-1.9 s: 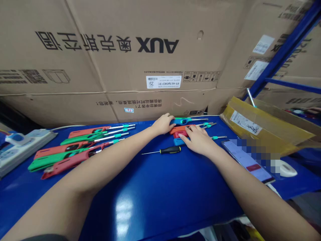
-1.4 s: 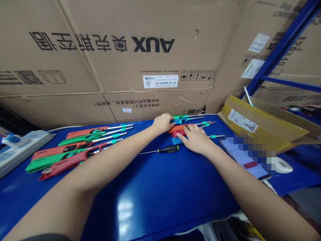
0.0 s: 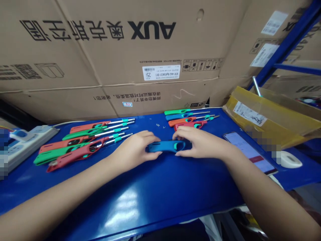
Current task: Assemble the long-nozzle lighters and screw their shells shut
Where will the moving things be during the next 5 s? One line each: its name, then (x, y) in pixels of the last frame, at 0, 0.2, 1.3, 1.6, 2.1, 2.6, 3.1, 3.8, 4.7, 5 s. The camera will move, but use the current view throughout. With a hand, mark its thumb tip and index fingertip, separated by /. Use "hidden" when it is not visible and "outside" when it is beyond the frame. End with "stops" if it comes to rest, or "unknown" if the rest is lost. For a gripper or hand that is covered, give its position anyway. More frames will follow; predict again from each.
blue lighter shell half: (167, 146) (153, 163) (144, 159) (145, 159) (146, 156) (150, 154) (148, 153) (147, 152) (156, 187) (156, 187)
blue lighter shell half: (167, 149) (153, 166) (149, 167) (149, 167) (150, 167) (151, 166) (149, 168) (145, 169) (152, 168) (154, 167)
metal lighter nozzle with igniter wires: (195, 147) (182, 154) (171, 156) (172, 155) (169, 152) (170, 153) (166, 155) hidden (171, 156) (174, 156)
teal lighter trigger: (176, 146) (160, 162) (157, 158) (158, 157) (158, 155) (158, 153) (156, 154) hidden (159, 166) (158, 164)
clear lighter fuel tank: hidden hidden (139, 169) (139, 169) (142, 169) (143, 168) (141, 169) (139, 169) (144, 168) (146, 166)
left hand: (159, 151)/(161, 144) (144, 170)/(145, 161) (142, 160)/(145, 159) (141, 159)/(143, 160) (141, 161)/(144, 160) (142, 161)/(144, 163) (142, 159)/(147, 156) (141, 160)/(150, 149) (143, 190)/(156, 187) (146, 180)/(155, 177)
right hand: (178, 153)/(175, 144) (179, 157)/(177, 155) (171, 159)/(171, 154) (173, 158)/(171, 153) (168, 153)/(171, 151) (168, 153)/(168, 146) (161, 162)/(162, 152) (157, 159)/(155, 151) (176, 152)/(174, 154) (165, 167)/(166, 161)

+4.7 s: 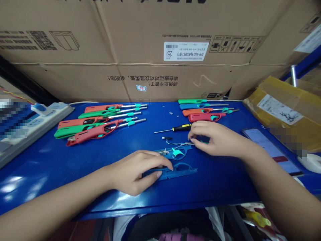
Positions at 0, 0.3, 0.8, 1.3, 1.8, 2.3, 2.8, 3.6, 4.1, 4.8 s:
blue lighter shell half: (170, 153) (171, 153) (169, 151) (167, 151) (167, 152) (166, 149) (170, 148) (168, 142) stops
metal lighter nozzle with igniter wires: (197, 143) (201, 143) (207, 143) (215, 144) (215, 144) (215, 144) (208, 141) (203, 147) (199, 150) (199, 150)
teal lighter trigger: (177, 153) (176, 151) (183, 138) hidden hidden hidden (186, 135) (186, 135) (186, 133) (183, 132)
clear lighter fuel tank: (161, 153) (163, 150) (157, 148) (162, 146) (160, 146) (155, 138) (158, 136) stops
left hand: (160, 173)/(174, 172) (162, 164)/(171, 163) (158, 151)/(158, 147) (158, 146)/(159, 145) (161, 150)/(164, 146) (155, 141)/(158, 137) (158, 148)/(161, 141) (161, 157)/(160, 151) (164, 176)/(163, 164) (163, 179)/(164, 167)
right hand: (193, 141)/(191, 143) (180, 154)/(181, 149) (186, 135)/(185, 135) (170, 147)/(172, 147) (172, 148)/(176, 152) (176, 148)/(176, 147) (199, 143)/(197, 139) (201, 149)/(198, 150) (193, 136)/(193, 137) (190, 132)/(190, 134)

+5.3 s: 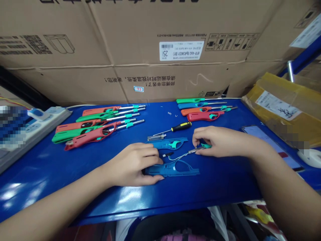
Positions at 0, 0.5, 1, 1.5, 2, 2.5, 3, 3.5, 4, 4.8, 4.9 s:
blue lighter shell half: (172, 170) (168, 161) (166, 159) (166, 157) stops
metal lighter nozzle with igniter wires: (204, 147) (202, 149) (199, 154) (199, 153) (194, 153) (190, 154) (193, 151) (218, 146) (179, 155) stops
left hand: (163, 178)/(164, 167) (161, 169)/(161, 159) (159, 165)/(159, 157) (160, 163)/(163, 151) (163, 164)/(168, 151) (163, 162)/(168, 151) (162, 162)/(167, 153) (163, 162)/(167, 151) (163, 164)/(169, 150) (163, 164)/(170, 154) (163, 163)/(169, 154)
right hand: (198, 152)/(198, 149) (198, 153)/(198, 151) (198, 155)/(197, 158) (199, 154)/(196, 157) (195, 152)/(195, 157) (194, 151)/(201, 158) (177, 151)/(175, 148) (173, 149)/(173, 150) (177, 148)/(178, 149) stops

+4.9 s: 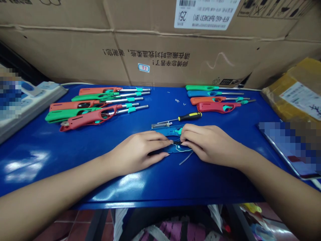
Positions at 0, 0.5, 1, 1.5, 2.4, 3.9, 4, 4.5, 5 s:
metal lighter nozzle with igniter wires: (187, 149) (187, 149) (189, 150) (188, 152) (211, 147) (196, 145) (196, 145) (181, 148) (182, 149)
left hand: (167, 155)/(175, 145) (168, 155)/(177, 142) (168, 156)/(178, 142) (168, 155)/(178, 143) (167, 154)/(172, 145) (165, 155)/(178, 151) stops
right hand: (183, 141)/(184, 143) (184, 141)/(185, 143) (188, 140)/(187, 142) (189, 141)/(187, 144) (202, 151)/(202, 147) (190, 147)/(190, 150) (190, 147)/(192, 149) (187, 150)/(186, 151) (188, 149)/(186, 153)

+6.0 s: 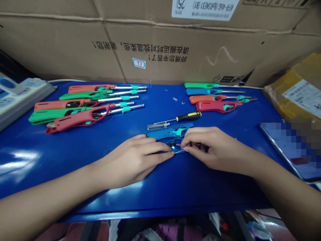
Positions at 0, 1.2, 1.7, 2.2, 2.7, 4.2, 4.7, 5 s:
metal lighter nozzle with igniter wires: (196, 147) (200, 143) (207, 144) (208, 145) (202, 147) (180, 149) stops
clear lighter fuel tank: (158, 125) (158, 125) (158, 125) (158, 125) (159, 126) (165, 129) (168, 140) (169, 141)
left hand: (162, 160)/(175, 157) (160, 158)/(173, 153) (160, 158)/(175, 153) (161, 157)/(175, 153) (155, 133)/(160, 129) (158, 135)/(153, 134) (161, 146)/(157, 143) (161, 147)/(158, 144)
right hand: (187, 148)/(183, 152) (186, 143)/(188, 148) (190, 148)/(191, 155) (190, 149)/(193, 158) (187, 150)/(187, 152) (189, 146)/(184, 146) (180, 142)/(180, 143) (182, 138)/(179, 141)

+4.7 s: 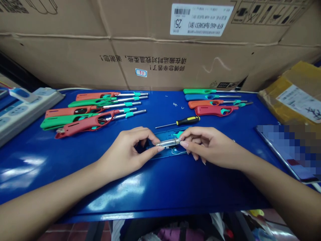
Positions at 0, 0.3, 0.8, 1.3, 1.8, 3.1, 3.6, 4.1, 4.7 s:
metal lighter nozzle with igniter wires: (180, 150) (180, 150) (180, 150) (180, 150) (180, 150) (226, 141) (201, 148) (203, 149) (226, 141)
clear lighter fuel tank: (169, 143) (169, 144) (167, 138) (167, 144) (168, 146) stops
left hand: (162, 149)/(159, 146) (162, 150)/(160, 147) (160, 141)/(158, 142) (160, 147)/(160, 147) (160, 150)/(160, 150) (162, 153)/(160, 155) (161, 149)/(159, 152) stops
right hand: (180, 144)/(180, 146) (181, 140)/(178, 143) (184, 147)/(186, 146) (183, 144)/(182, 149) (185, 145)/(184, 152) (186, 149)/(180, 154) (186, 148)/(181, 150) (185, 149)/(180, 153) (184, 149)/(179, 152)

